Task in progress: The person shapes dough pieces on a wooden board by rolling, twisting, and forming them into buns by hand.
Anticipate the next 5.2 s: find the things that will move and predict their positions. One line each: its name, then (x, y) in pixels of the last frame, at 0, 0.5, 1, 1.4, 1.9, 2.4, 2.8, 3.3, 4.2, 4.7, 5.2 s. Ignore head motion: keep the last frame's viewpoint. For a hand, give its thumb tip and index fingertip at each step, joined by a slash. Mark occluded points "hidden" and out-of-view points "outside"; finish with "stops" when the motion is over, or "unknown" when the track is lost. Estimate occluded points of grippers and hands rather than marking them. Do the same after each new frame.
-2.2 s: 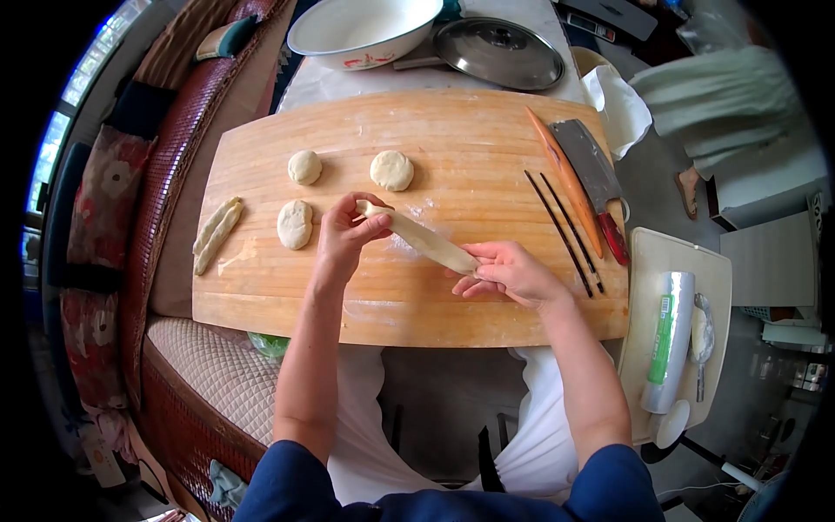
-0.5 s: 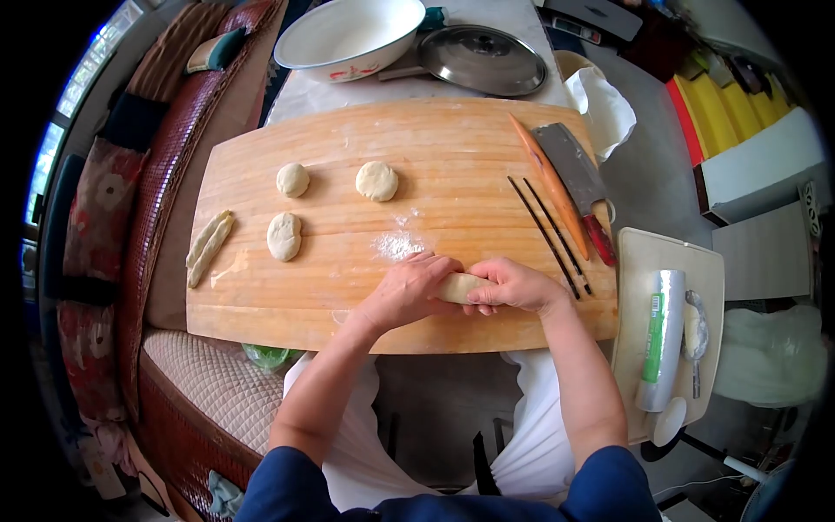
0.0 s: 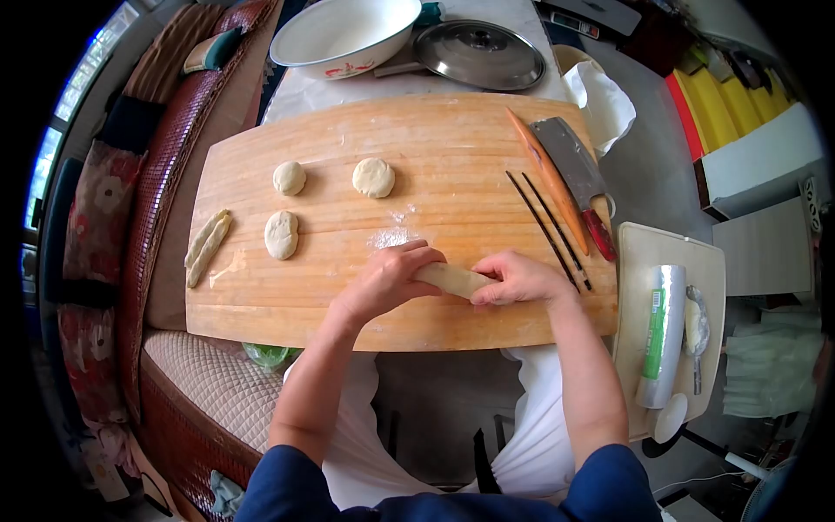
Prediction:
pale dough piece: (449, 278) (455, 269) (453, 247) (452, 247) (445, 240) (441, 255) (439, 253) (442, 251) (442, 250) (439, 253) (434, 249)
left hand: (438, 292)/(442, 263) (422, 269)/(432, 239) (425, 241)/(431, 222) (422, 246)/(427, 216) (433, 249)/(438, 225) (430, 246)/(438, 238) (424, 234)/(432, 241) (436, 252)/(434, 236) (436, 246)/(439, 227) (417, 233)/(447, 235) (441, 252)/(441, 229)
right hand: (472, 296)/(468, 290) (461, 280)/(447, 275) (451, 261)/(444, 249) (451, 259)/(443, 249) (443, 260)/(453, 249) (442, 269)/(450, 248) (438, 273)/(444, 233) (433, 273)/(448, 238) (434, 278)/(449, 251) (440, 274)/(456, 255) (434, 275)/(455, 254)

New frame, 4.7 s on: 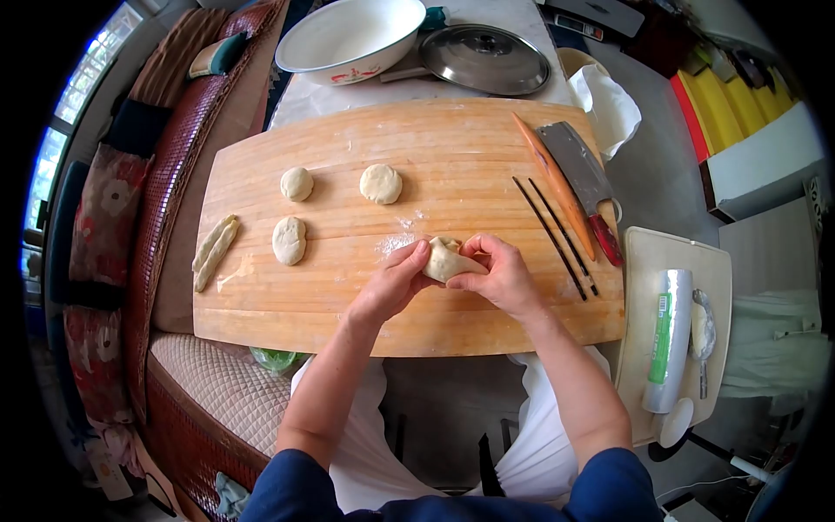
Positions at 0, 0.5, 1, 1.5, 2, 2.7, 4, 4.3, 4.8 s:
pale dough piece: (446, 260) (441, 256) (435, 260) (430, 256) (433, 262) (433, 254) (448, 254) (454, 254) (464, 247)
left hand: (424, 240)/(454, 242) (448, 259)/(448, 236) (424, 247)/(442, 232) (443, 272)/(441, 237) (449, 284)/(446, 240) (403, 227)/(446, 227) (445, 268)/(444, 254) (439, 280)/(442, 261) (449, 288)/(452, 274)
right hand: (447, 281)/(463, 262) (441, 281)/(462, 261) (454, 270)/(455, 254) (455, 266)/(457, 256) (461, 260)/(462, 256) (442, 276)/(445, 227) (472, 238)/(447, 226) (474, 237)/(451, 226) (457, 252)/(465, 220)

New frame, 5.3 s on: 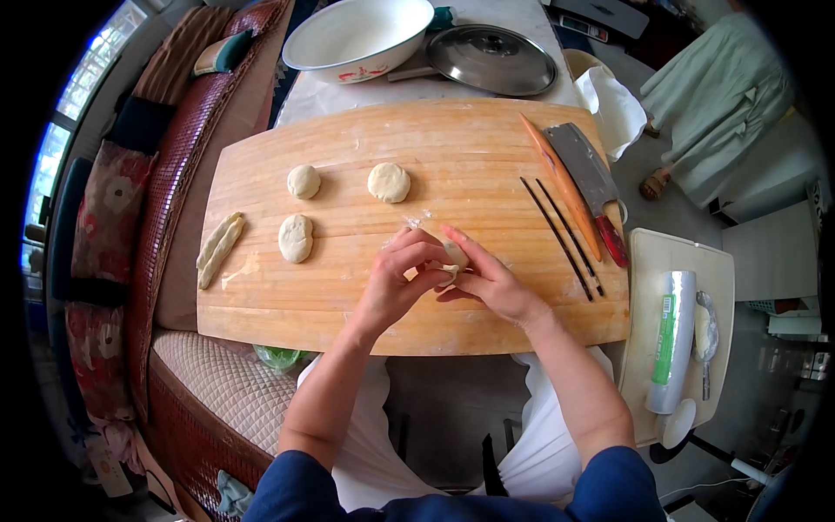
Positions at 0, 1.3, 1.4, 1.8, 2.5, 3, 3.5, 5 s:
left hand: (446, 276)/(448, 264) (428, 250)/(427, 248) (427, 250)/(424, 249) (428, 260)/(426, 243) (431, 245)/(442, 216) (441, 249)/(456, 228) (438, 243)/(458, 228) (481, 278)/(482, 241)
right hand: (453, 275)/(444, 231) (438, 284)/(436, 241) (441, 283)/(437, 240) (444, 288)/(440, 235) (457, 271)/(455, 218) (468, 253)/(455, 225) (476, 241)/(457, 229) (464, 260)/(443, 252)

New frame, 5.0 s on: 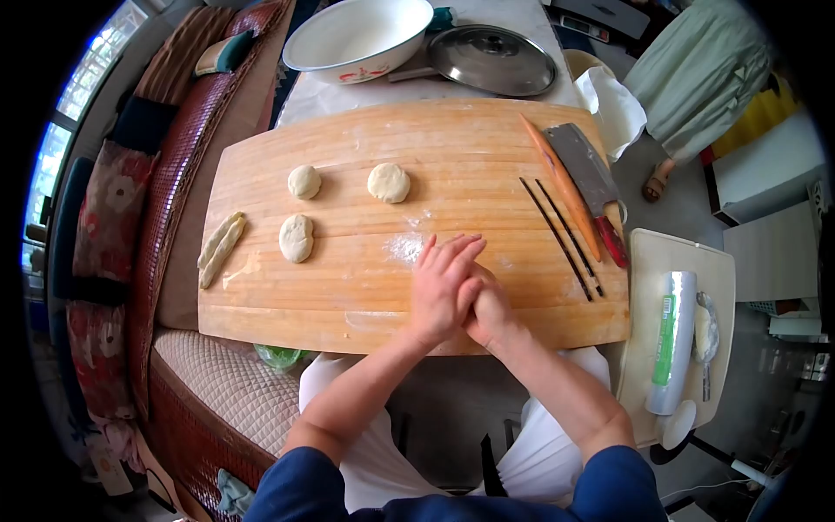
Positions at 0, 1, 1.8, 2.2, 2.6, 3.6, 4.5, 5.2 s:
pale dough piece: hidden (467, 276) (462, 277) (445, 266) (428, 253) hidden (403, 242) (424, 249)
left hand: (480, 277)/(481, 241) (438, 245)/(454, 215) (476, 275)/(469, 241) (478, 279)/(473, 232) (413, 239)/(421, 217) (443, 229)/(441, 197) (398, 232)/(387, 210) (425, 276)/(423, 248)
right hand: (463, 259)/(443, 252) (491, 230)/(446, 230) (477, 237)/(433, 237) (479, 240)/(437, 235) (502, 223)/(461, 213) (542, 210)/(502, 203) (545, 212)/(512, 211) (536, 218)/(509, 214)

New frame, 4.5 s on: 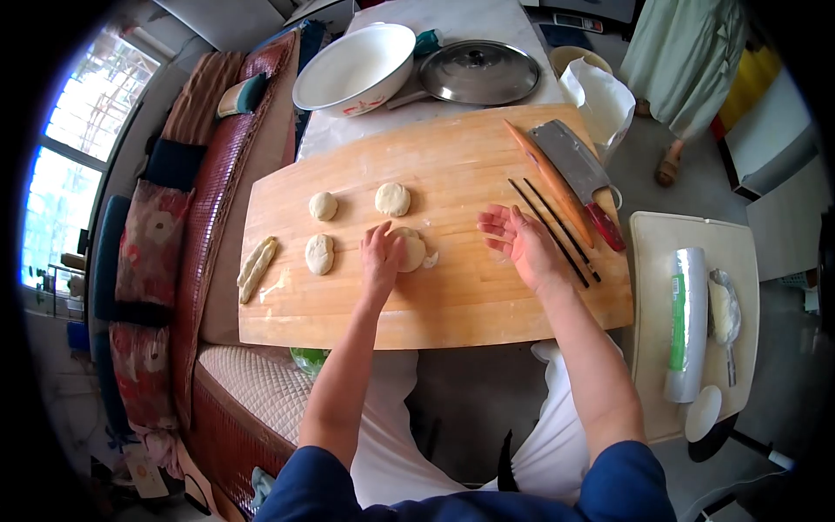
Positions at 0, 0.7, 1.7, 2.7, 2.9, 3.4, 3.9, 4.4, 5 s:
pale dough piece: (407, 249) (423, 253) (427, 248) hidden hidden (428, 256) (455, 222) hidden hidden
left hand: (401, 240)/(391, 222) (428, 277)/(420, 251) (444, 250)/(437, 240) (443, 239)/(435, 210) (442, 239)/(435, 210) (434, 251)/(422, 221) (466, 221)/(459, 197) (435, 246)/(423, 225) (467, 251)/(459, 222)
right hand: (515, 205)/(490, 209) (508, 212)/(488, 212) (497, 218)/(481, 216) (502, 218)/(486, 214) (501, 219)/(486, 215) (505, 219)/(489, 217) (504, 218)/(489, 213) (508, 216)/(492, 212) (513, 215)/(498, 211)

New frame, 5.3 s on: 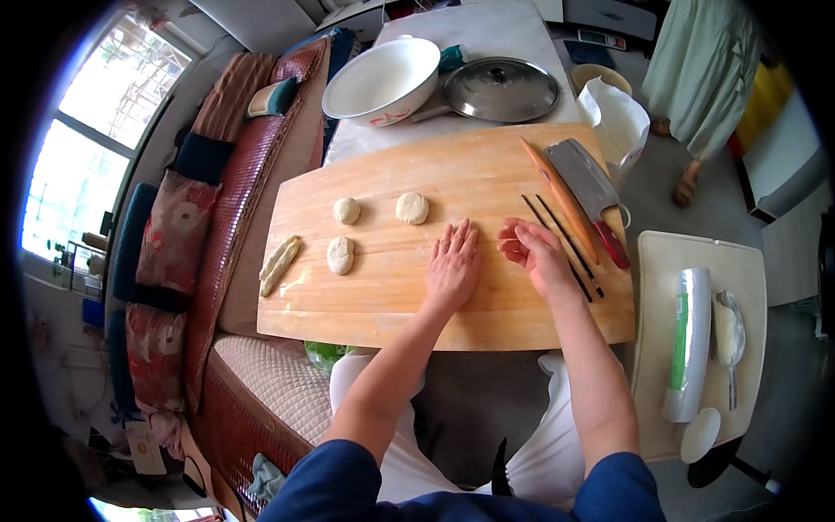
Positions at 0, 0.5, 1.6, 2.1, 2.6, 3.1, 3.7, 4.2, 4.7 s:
pale dough piece: hidden (457, 263) (466, 263) (437, 268) (444, 267) (454, 241) (445, 236) (438, 232) (439, 225)
left hand: (478, 254)/(472, 229) (444, 256)/(429, 238) (479, 273)/(480, 252) (451, 273)/(428, 246) (464, 267)/(447, 246) (468, 245)/(455, 219) (482, 232)/(470, 209) (451, 238)/(449, 216) (473, 212)/(460, 188)

